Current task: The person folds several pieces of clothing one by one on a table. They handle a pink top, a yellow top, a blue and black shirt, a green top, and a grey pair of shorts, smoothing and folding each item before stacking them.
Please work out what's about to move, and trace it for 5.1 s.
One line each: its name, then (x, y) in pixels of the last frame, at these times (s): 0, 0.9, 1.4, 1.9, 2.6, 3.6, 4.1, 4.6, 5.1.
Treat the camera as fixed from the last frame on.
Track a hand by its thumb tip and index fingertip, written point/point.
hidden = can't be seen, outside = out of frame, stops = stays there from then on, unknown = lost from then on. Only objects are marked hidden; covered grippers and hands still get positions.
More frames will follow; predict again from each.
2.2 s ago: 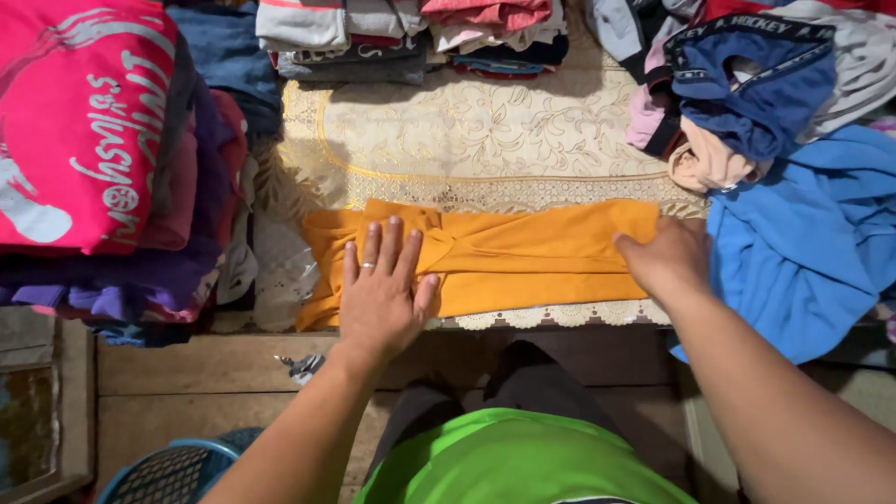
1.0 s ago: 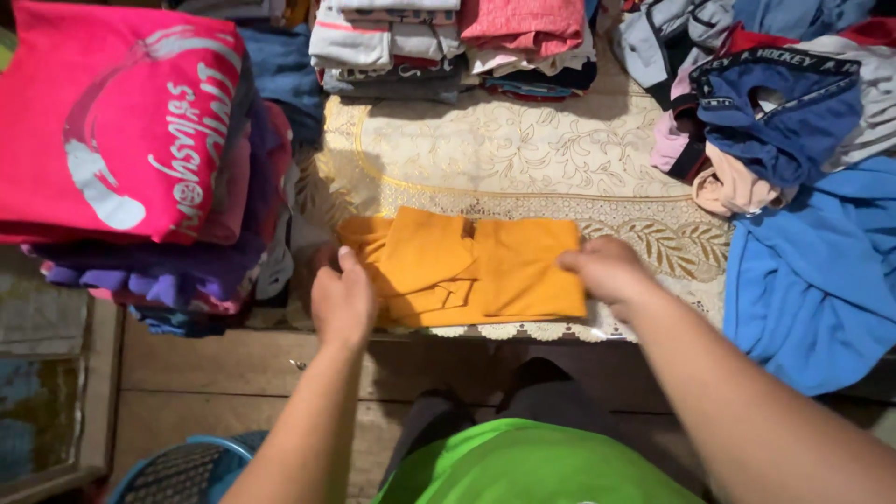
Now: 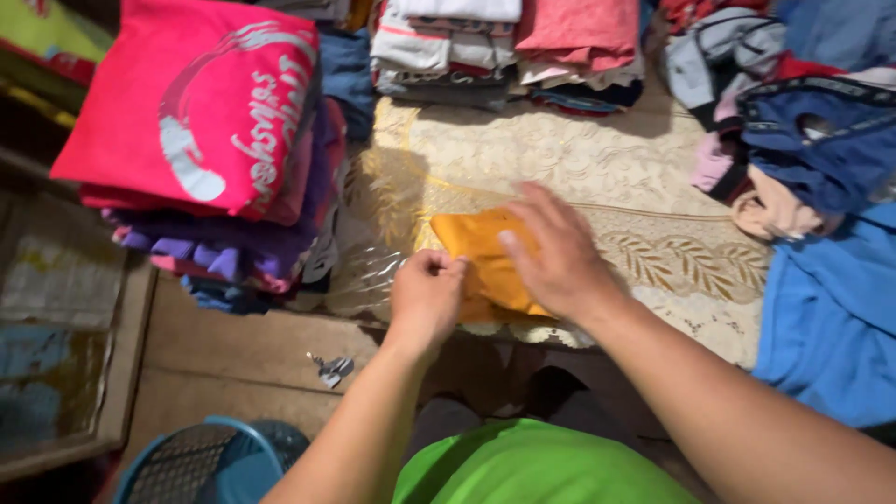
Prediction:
yellow top: (487, 263) (535, 253) (572, 257) (651, 8) outside outside stops
bunch of navy and peach underwear: (812, 154) (812, 154) (812, 154) (812, 154) (812, 154) (722, 181) (833, 35) (839, 27) (839, 27)
pink underwear with black band: (718, 165) (718, 165) (718, 165) (718, 165) (718, 165) (683, 149) (593, 108) (640, 138) (891, 40)
red bra: (809, 67) (809, 67) (809, 67) (809, 67) (809, 67) (809, 67) (883, 152) outside outside
left hand: (463, 262)/(453, 271) (498, 243)/(477, 182) (567, 240)/(544, 228) outside (642, 23)/outside (688, 202)/(663, 202) (783, 42)/(763, 76) (650, 161)/(643, 151) (839, 112)/(830, 67)
right hand: (505, 237)/(507, 202) (557, 253)/(579, 216) (602, 231)/(600, 216) (665, 41)/(670, 17) (710, 229)/(710, 218) (698, 221)/(709, 205) outside unknown

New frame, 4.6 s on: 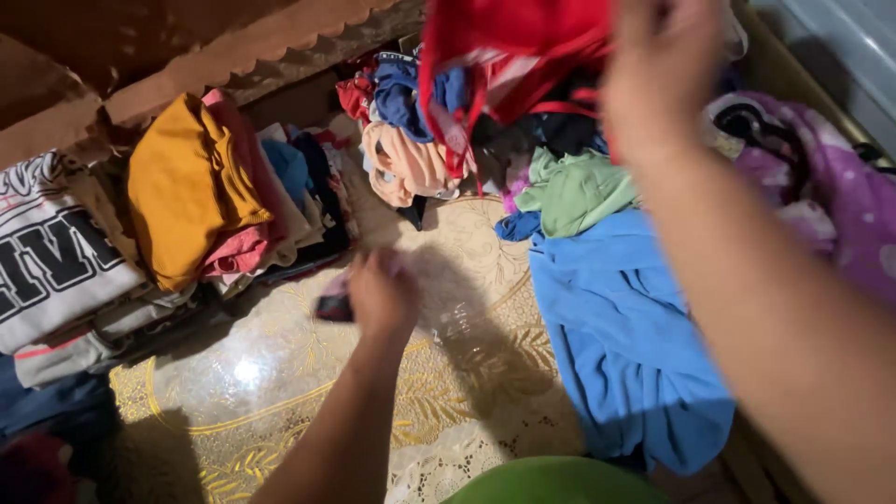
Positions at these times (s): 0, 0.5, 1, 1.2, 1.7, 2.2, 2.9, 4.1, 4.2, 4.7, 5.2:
pink underwear with black band: (340, 298) (498, 61) (365, 281) stops
red bra: (563, 90) (463, 43) stops
light green top: (577, 190) (577, 190) (588, 184) (472, 231) (381, 372) (609, 235) stops
blue and black shirt: hidden (701, 107) (701, 107) (701, 107) (693, 84) (533, 243) (437, 261) (352, 299) (220, 397) (130, 503) outside
grey shorts: hidden hidden hidden hidden hidden (630, 31) (630, 31) (540, 66) (417, 209) (337, 332) (337, 332)
white garment with grey band: (681, 25) (681, 25) (681, 25) (681, 25) (681, 25) (681, 25) (718, 127) (768, 125) (775, 125) stops
left hand: (407, 252)/(398, 240) (538, 115)/(508, 53) (468, 182)/(514, 195) (374, 242)/(405, 242) (436, 347)/(398, 299) (494, 224)/(501, 214) (336, 236)/(361, 212) (312, 294)/(324, 255) (250, 329)/(269, 294) (192, 435)/(178, 402) (245, 468)/(140, 473)

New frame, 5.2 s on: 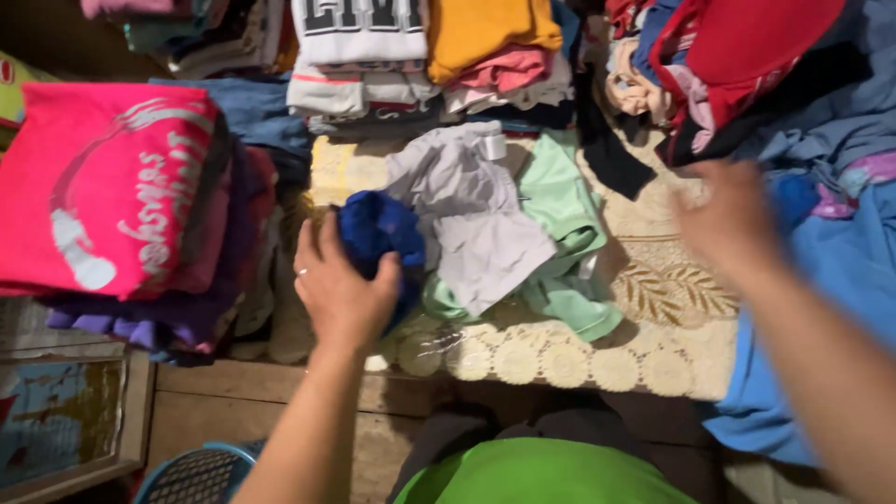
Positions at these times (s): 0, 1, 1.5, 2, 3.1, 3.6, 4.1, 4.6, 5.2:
blue and black shirt: (378, 249) (696, 267) (503, 210) (335, 264) (371, 276) (441, 239) (398, 249) (402, 220) (436, 256)
grey shorts: (469, 217) (469, 217) (637, 181) (669, 211) (776, 284) (671, 294) stops
left hand: (394, 260)/(327, 215) (612, 246)/(616, 253) (516, 252)/(521, 233) (320, 243)/(347, 256) (328, 151)/(338, 182) (384, 243)/(395, 206) (349, 246)/(371, 193) (266, 243)/(260, 219) (429, 318)/(432, 301)
right hand: (671, 200)/(698, 181) (667, 255)/(698, 233) (604, 146)/(600, 138) (651, 260)/(684, 205) (669, 271)/(704, 242) (552, 112)/(546, 104) (460, 212)/(455, 162) (566, 262)/(559, 243) (464, 313)/(430, 254)

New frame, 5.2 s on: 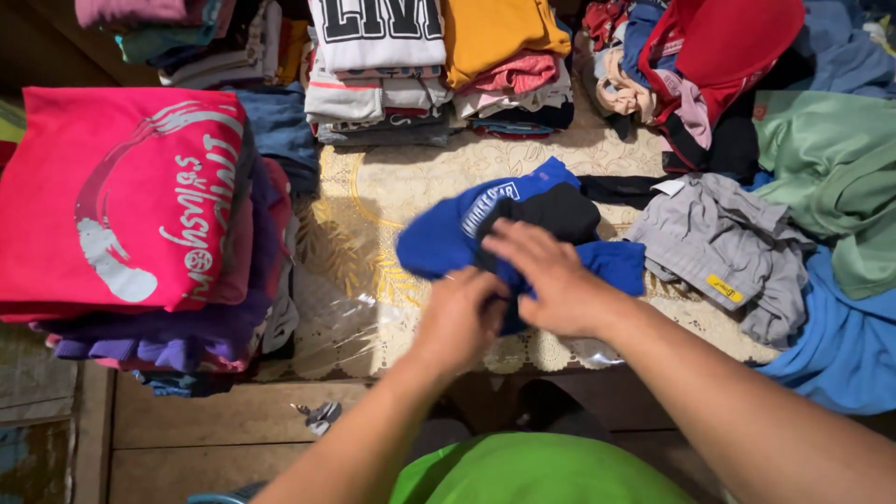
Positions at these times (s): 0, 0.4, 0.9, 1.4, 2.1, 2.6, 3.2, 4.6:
blue and black shirt: (518, 238) (533, 257) (529, 130) (501, 203) (504, 213) (514, 218) (491, 237) (514, 217)
left hand: (492, 308)/(495, 291) (428, 272)/(421, 265) (259, 19)/(265, 27) (376, 207)/(377, 236) (390, 261)/(377, 256) (451, 293)/(453, 287) (390, 304)/(399, 307) (417, 156)/(405, 142)
right hand: (526, 300)/(495, 243) (563, 307)/(541, 270) (816, 115)/(832, 90) (590, 294)/(596, 251) (451, 238)/(448, 247) (431, 266)/(433, 268) (588, 275)/(605, 281) (643, 161)/(642, 152)

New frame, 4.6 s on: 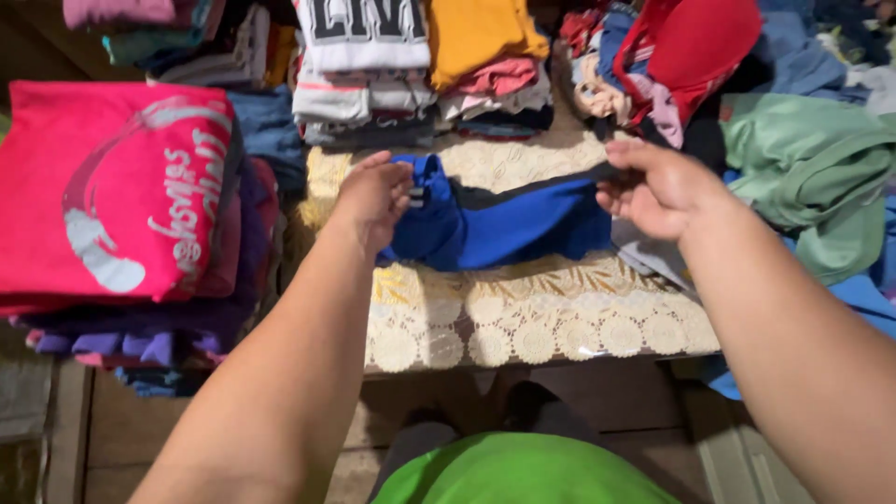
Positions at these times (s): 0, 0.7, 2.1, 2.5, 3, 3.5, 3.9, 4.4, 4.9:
blue and black shirt: (497, 221) (492, 205) (499, 263) (505, 250) (504, 259) (490, 253) (494, 259) stops
left hand: (400, 167)/(388, 154) (405, 134)/(399, 127) (392, 219)/(377, 208) (406, 168)/(395, 178) (410, 180)/(410, 184) (419, 174)/(409, 166) (423, 189)/(417, 173) (406, 160)/(402, 164) (355, 150)/(360, 161)
right hand: (613, 160)/(612, 152) (635, 152)/(634, 149) (652, 223)/(661, 207) (567, 171)/(563, 166) (433, 164)/(436, 168) (431, 153)/(429, 167) (422, 163)/(415, 178) (420, 170)/(420, 177) (474, 165)/(458, 145)

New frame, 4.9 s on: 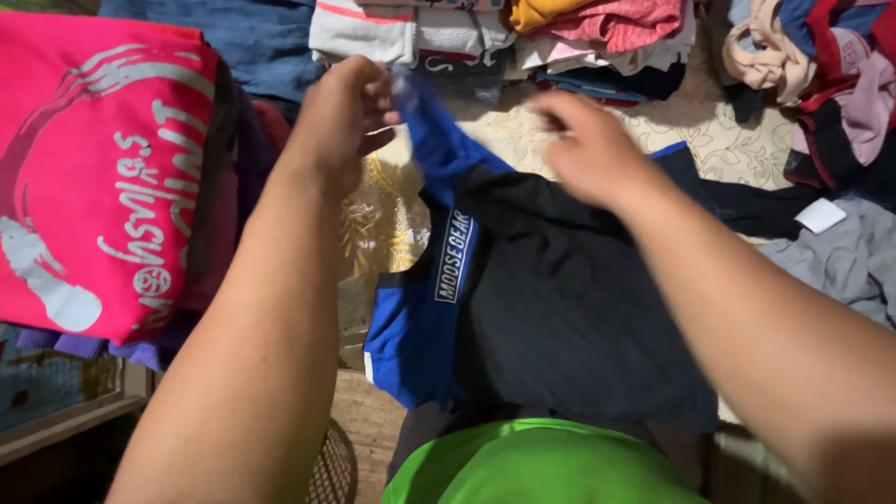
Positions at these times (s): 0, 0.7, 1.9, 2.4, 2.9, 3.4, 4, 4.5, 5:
blue and black shirt: (546, 287) (551, 295) (559, 262) (559, 262) (548, 247) (546, 259) (545, 264) (551, 255) (546, 254)
left hand: (375, 86)/(381, 104) (443, 175)/(406, 171) (472, 203)/(457, 143) (395, 435)/(406, 383) (365, 293)/(368, 281) (368, 304)/(367, 272) (417, 268)/(446, 238) (434, 271)/(443, 262) (422, 245)/(414, 227)
right hand: (549, 146)/(532, 104) (549, 166)/(542, 156) (663, 258)/(702, 205) (653, 458)/(671, 406) (725, 360)/(727, 340) (705, 342)/(740, 309) (460, 269)/(461, 261) (480, 265)/(474, 262) (464, 262)/(465, 236)

